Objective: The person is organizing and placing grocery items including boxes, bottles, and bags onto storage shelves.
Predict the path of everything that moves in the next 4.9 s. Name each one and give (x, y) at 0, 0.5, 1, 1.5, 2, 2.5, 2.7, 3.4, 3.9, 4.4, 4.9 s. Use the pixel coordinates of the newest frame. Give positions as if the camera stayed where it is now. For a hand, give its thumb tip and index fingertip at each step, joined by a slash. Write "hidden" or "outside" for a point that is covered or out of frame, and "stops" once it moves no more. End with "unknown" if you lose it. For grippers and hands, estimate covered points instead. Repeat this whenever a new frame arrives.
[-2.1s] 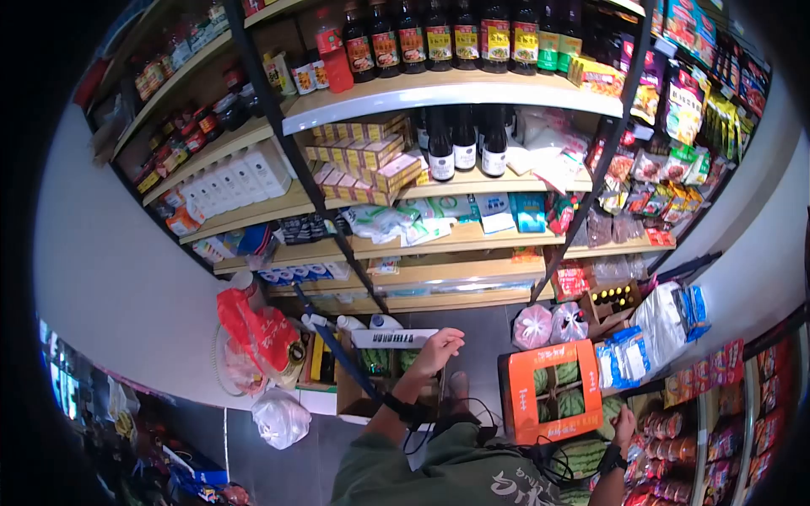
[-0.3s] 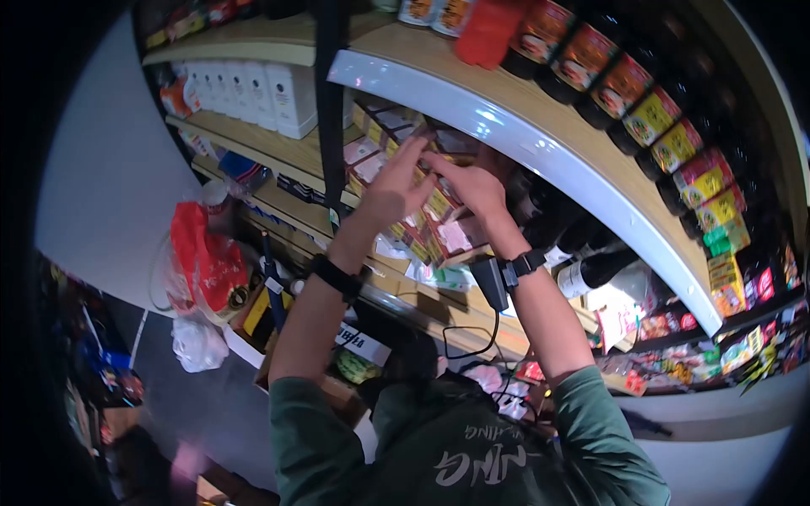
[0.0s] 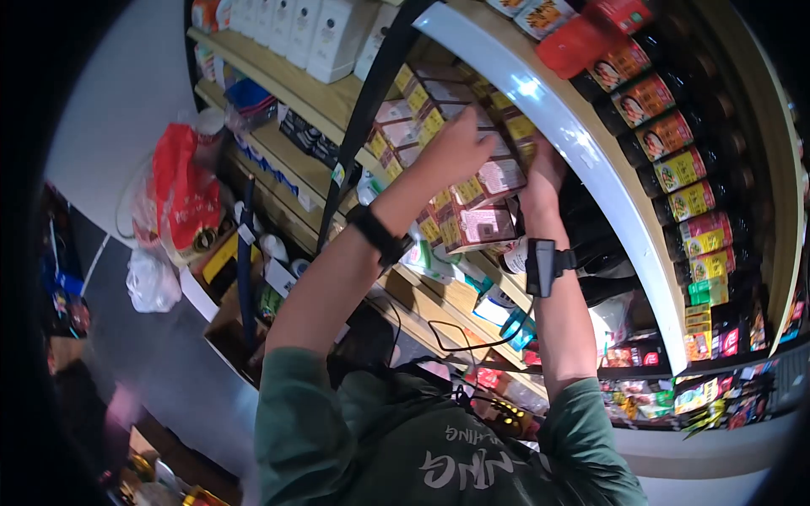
yellow and maroon spice multipack: (509, 116) (499, 95) (486, 86) (484, 107) (481, 139) (547, 194) (567, 212) (500, 211) (525, 194) (539, 167) (527, 133)
left hand: (495, 133)/(473, 107) (569, 125)/(563, 119) (558, 108)/(551, 98) (547, 93)/(539, 83) (481, 107)/(474, 101) (464, 161)/(425, 110) (462, 180)/(423, 122) (390, 144)/(363, 126) (465, 133)/(403, 104) (449, 127)/(420, 106) (461, 140)/(436, 119)
right hand: (539, 124)/(542, 117) (566, 123)/(551, 114) (543, 147)/(547, 134) (535, 154)/(549, 133) (504, 200)/(514, 173) (572, 307)/(604, 286) (623, 314)/(631, 288) (547, 306)/(542, 271) (571, 276)/(556, 258) (573, 229)/(568, 216) (558, 155)/(562, 143)

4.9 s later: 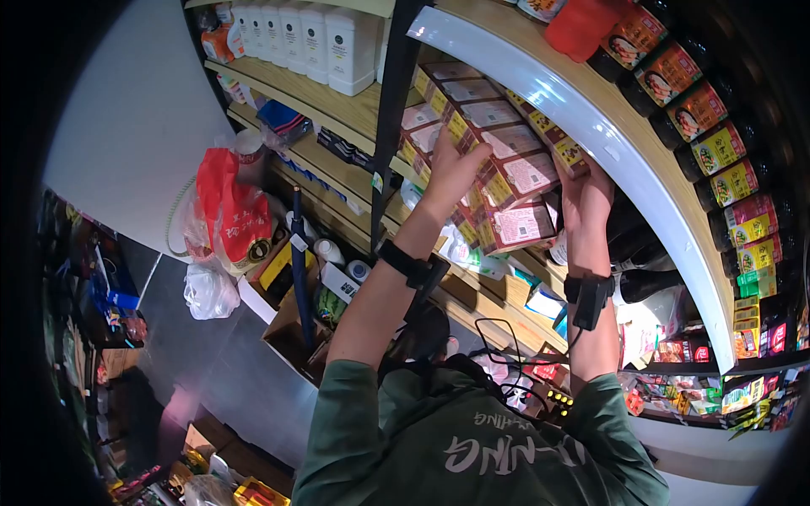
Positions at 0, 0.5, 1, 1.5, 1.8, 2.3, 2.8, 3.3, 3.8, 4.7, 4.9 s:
yellow and maroon spice multipack: (547, 129) (535, 111) hidden hidden hidden hidden hidden hidden hidden hidden hidden
yellow and maroon spice multipack: (483, 133) (485, 133) (483, 129) (501, 176) (497, 177) (507, 163) (520, 172) (500, 173) (513, 176) (540, 170) (550, 173)
yellow and maroon spice multipack: (475, 205) (475, 205) (475, 205) (475, 205) (475, 205) (475, 205) (475, 205) (475, 205) (475, 205) (495, 188) (497, 196)
left hand: (485, 143)/(460, 122) (486, 140)/(462, 136) (485, 140)/(464, 136) (491, 135)/(499, 126) (504, 146)/(492, 132) (527, 149)/(478, 123) (518, 127)/(521, 115) (510, 99)/(518, 87) (499, 91)/(509, 76) (466, 213)/(463, 200) (459, 221)/(463, 208)
right hand: (587, 147)/(591, 133) (592, 110)/(593, 104) (512, 127)/(524, 116) (533, 154)/(531, 128) (517, 155)/(520, 138) (533, 232)/(557, 182) (549, 217)/(573, 190) (540, 220)/(567, 199) (548, 215)/(578, 202) (574, 188)/(591, 174) (588, 191)/(604, 177)

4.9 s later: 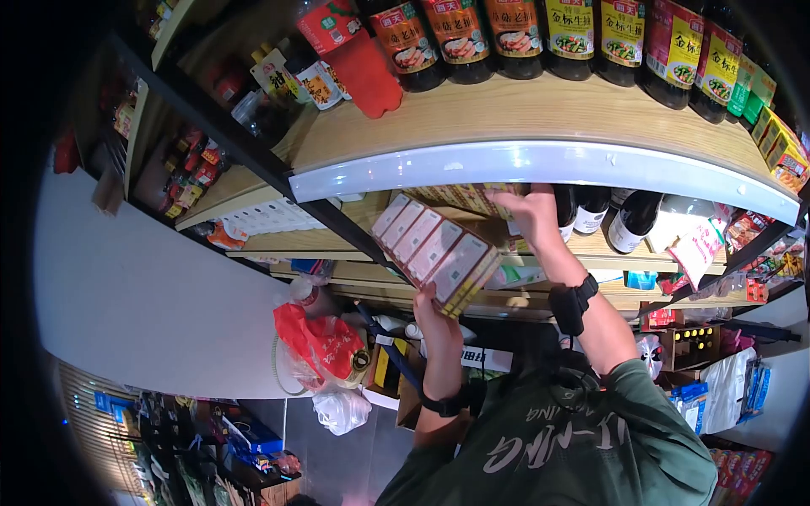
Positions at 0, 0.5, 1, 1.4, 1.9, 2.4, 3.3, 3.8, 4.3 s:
yellow and maroon spice multipack: (462, 199) (430, 199) (437, 200) hidden hidden hidden hidden hidden hidden
yellow and maroon spice multipack: (434, 250) (437, 281) (409, 254) (407, 217) (424, 205) (449, 196) (513, 213) (511, 202) (503, 197)
left hand: (429, 282)/(433, 267) (420, 319)/(428, 299) (417, 280)/(417, 267) (466, 252)/(441, 222) (456, 214)/(439, 190) (370, 158)/(348, 167) (403, 135)/(385, 104) (418, 116)/(413, 82) (414, 164)/(405, 139)
right hand: (495, 188)/(506, 159) (456, 191)/(458, 171) (479, 307)/(458, 265) (474, 237)/(472, 198) (477, 261)/(467, 229) (452, 263)/(466, 219) (477, 248)/(466, 228) (477, 228)/(468, 206) (473, 221)/(467, 189)

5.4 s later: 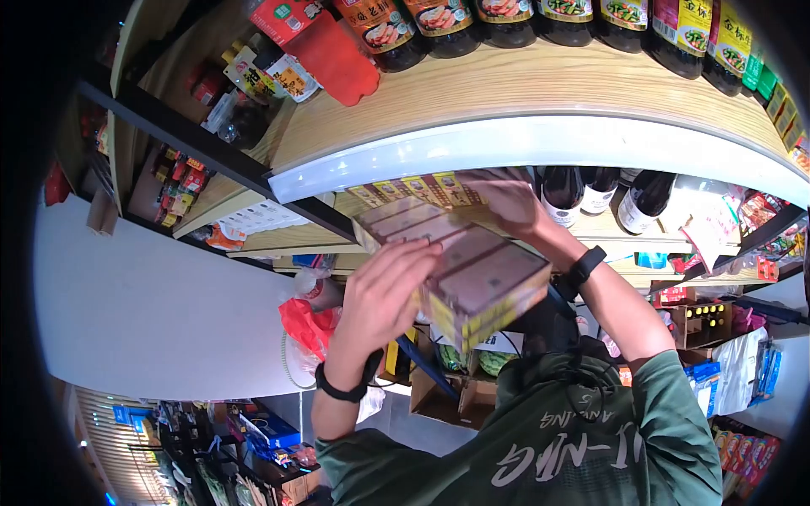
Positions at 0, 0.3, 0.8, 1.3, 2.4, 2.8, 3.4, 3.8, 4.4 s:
yellow and maroon spice multipack: (453, 268) (447, 235) (425, 205) (417, 203) (423, 202) (423, 202) stops
left hand: (410, 282)/(431, 257) (408, 238)/(431, 196) (429, 216)/(442, 184) (353, 236)/(334, 226) (327, 167)/(351, 167) (328, 170)/(352, 169) (333, 181)/(357, 177) (385, 271)/(382, 264) (542, 229)/(504, 216)
right hand: (485, 192)/(464, 180) (509, 177)/(493, 174) (484, 215)/(482, 171) (492, 219)/(476, 187) (483, 203)/(510, 160) (485, 212)/(506, 171) (520, 251)/(512, 225) (524, 252)/(518, 236) (559, 251)/(556, 225)

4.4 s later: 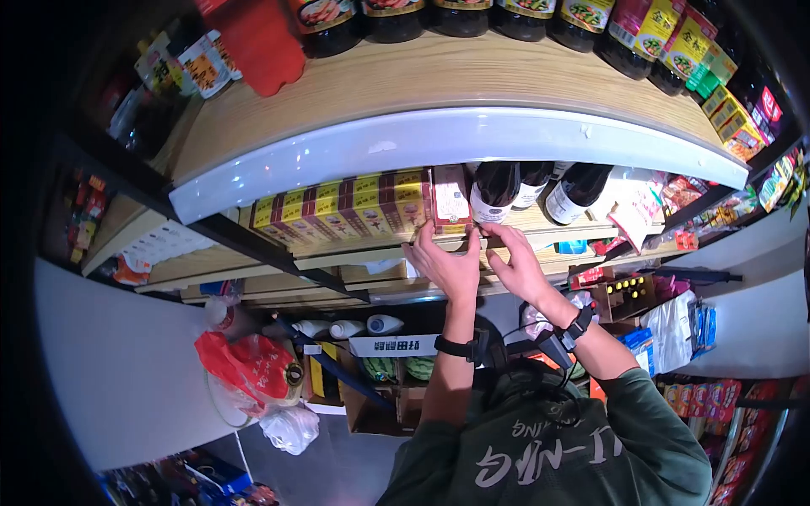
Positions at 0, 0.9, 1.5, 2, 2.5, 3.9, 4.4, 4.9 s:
small yellow and maroon spice box: (451, 200) (443, 321) (443, 321) (443, 321) hidden (431, 264) (423, 235) (430, 193)
left hand: (473, 227)/(433, 217) (409, 302)/(402, 293) (422, 423)/(427, 425) (459, 481)/(457, 482) unknown
right hand: (493, 250)/(488, 222) (509, 274)/(501, 259) (510, 323)/(512, 325) (459, 322)/(454, 315) unknown

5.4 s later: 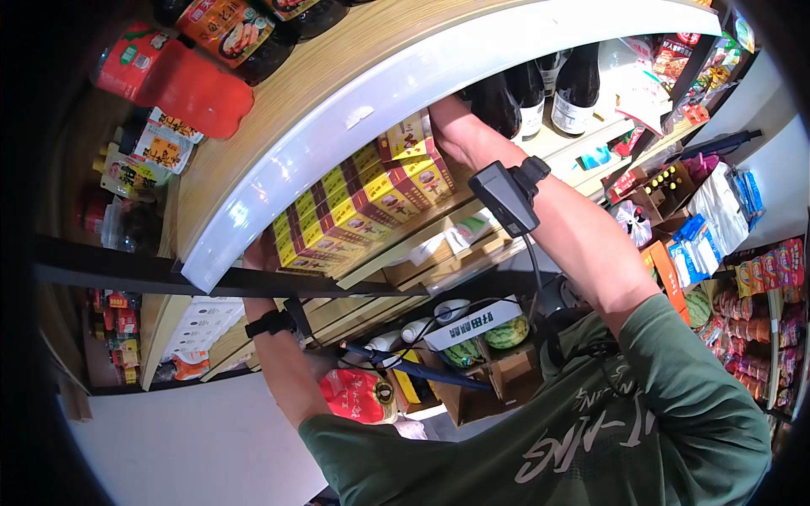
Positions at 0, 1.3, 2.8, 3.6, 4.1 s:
small yellow and maroon spice box: (408, 137) (434, 172) (487, 194) (499, 222) (488, 213)
left hand: (259, 217)/(273, 205) (267, 240)/(288, 227) (514, 212)/(472, 158) (514, 240)/(479, 203) (475, 207)/(432, 193)
right hand: (404, 73)/(380, 89) (425, 130)/(404, 146) (518, 222)/(498, 175) (533, 173)/(543, 121) (529, 217)/(512, 199)

